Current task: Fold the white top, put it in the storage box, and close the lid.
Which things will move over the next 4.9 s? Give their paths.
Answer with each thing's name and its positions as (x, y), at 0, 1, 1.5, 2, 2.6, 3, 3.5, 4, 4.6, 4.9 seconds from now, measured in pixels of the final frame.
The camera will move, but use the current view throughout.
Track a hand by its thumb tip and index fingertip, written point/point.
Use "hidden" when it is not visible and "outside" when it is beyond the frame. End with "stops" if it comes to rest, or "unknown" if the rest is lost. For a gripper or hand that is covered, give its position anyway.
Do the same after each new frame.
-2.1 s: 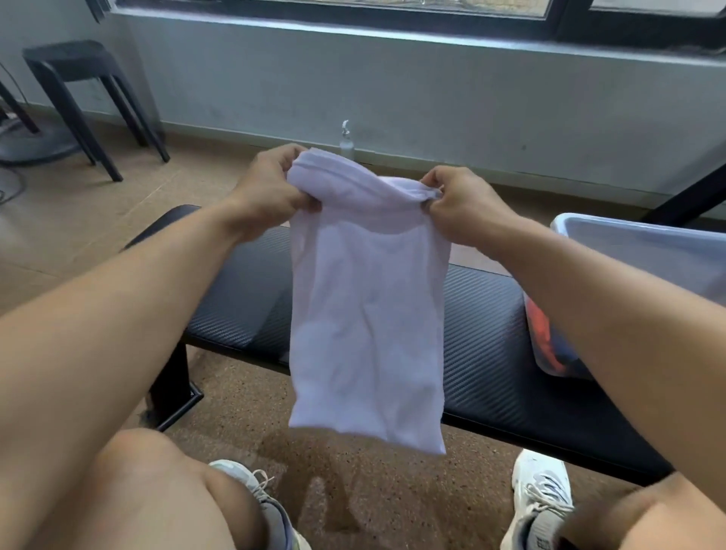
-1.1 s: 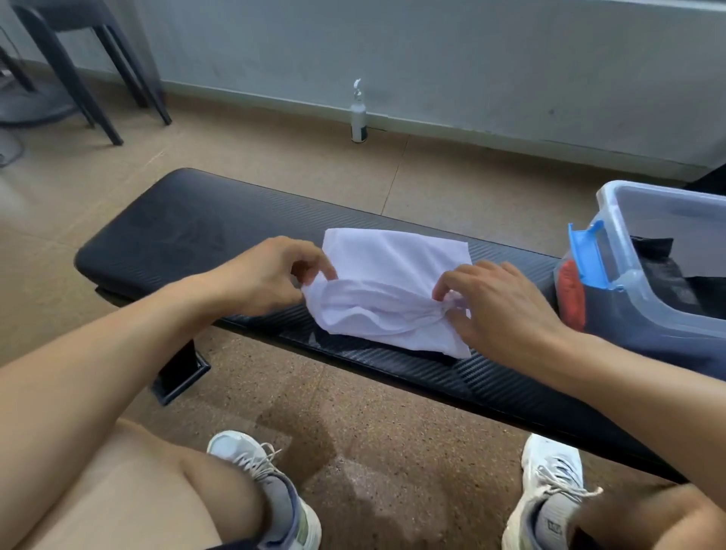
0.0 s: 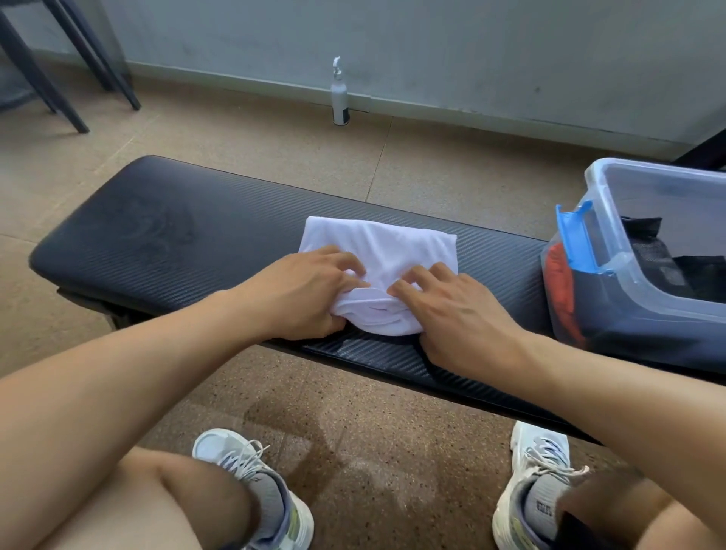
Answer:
white top: (380, 272) (353, 312) (372, 308) (380, 324) (376, 318) (377, 336) (388, 281) outside outside outside
left hand: (348, 317)/(372, 289) (331, 341)/(357, 294) (346, 325)/(336, 329) (356, 315)/(360, 288) (351, 288)/(326, 282) (364, 300)/(338, 291) (390, 245)/(374, 202) (725, 216)/(694, 125) (708, 222)/(672, 156) (693, 225)/(672, 156)
right hand: (434, 335)/(403, 298) (406, 404)/(371, 323) (422, 307)/(430, 318) (413, 307)/(413, 268) (408, 261)/(405, 261) (375, 324)/(381, 295) (406, 264)/(393, 247) outside outside outside

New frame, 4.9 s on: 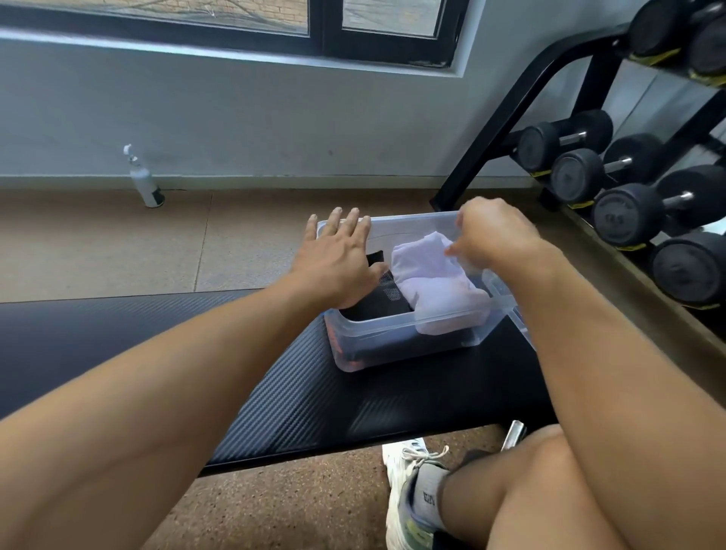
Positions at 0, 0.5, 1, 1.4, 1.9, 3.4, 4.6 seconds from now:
white top: (437, 284) (431, 298) (437, 303) stops
clear lid with blue handle: (522, 323) (522, 323) (522, 323) (522, 323) (590, 322) (416, 249) (423, 260)
left hand: (385, 256)/(365, 210) (376, 263)/(364, 212) (355, 263)/(363, 212) (344, 260)/(360, 214) (357, 251)/(359, 214) (356, 248)/(343, 246) (340, 257)/(289, 223)
right hand: (448, 254)/(461, 234) (432, 315)/(408, 257) (418, 264)/(415, 241) (552, 208)/(533, 194) (518, 320)/(524, 318) (500, 237)/(507, 245) (500, 248)/(505, 249)

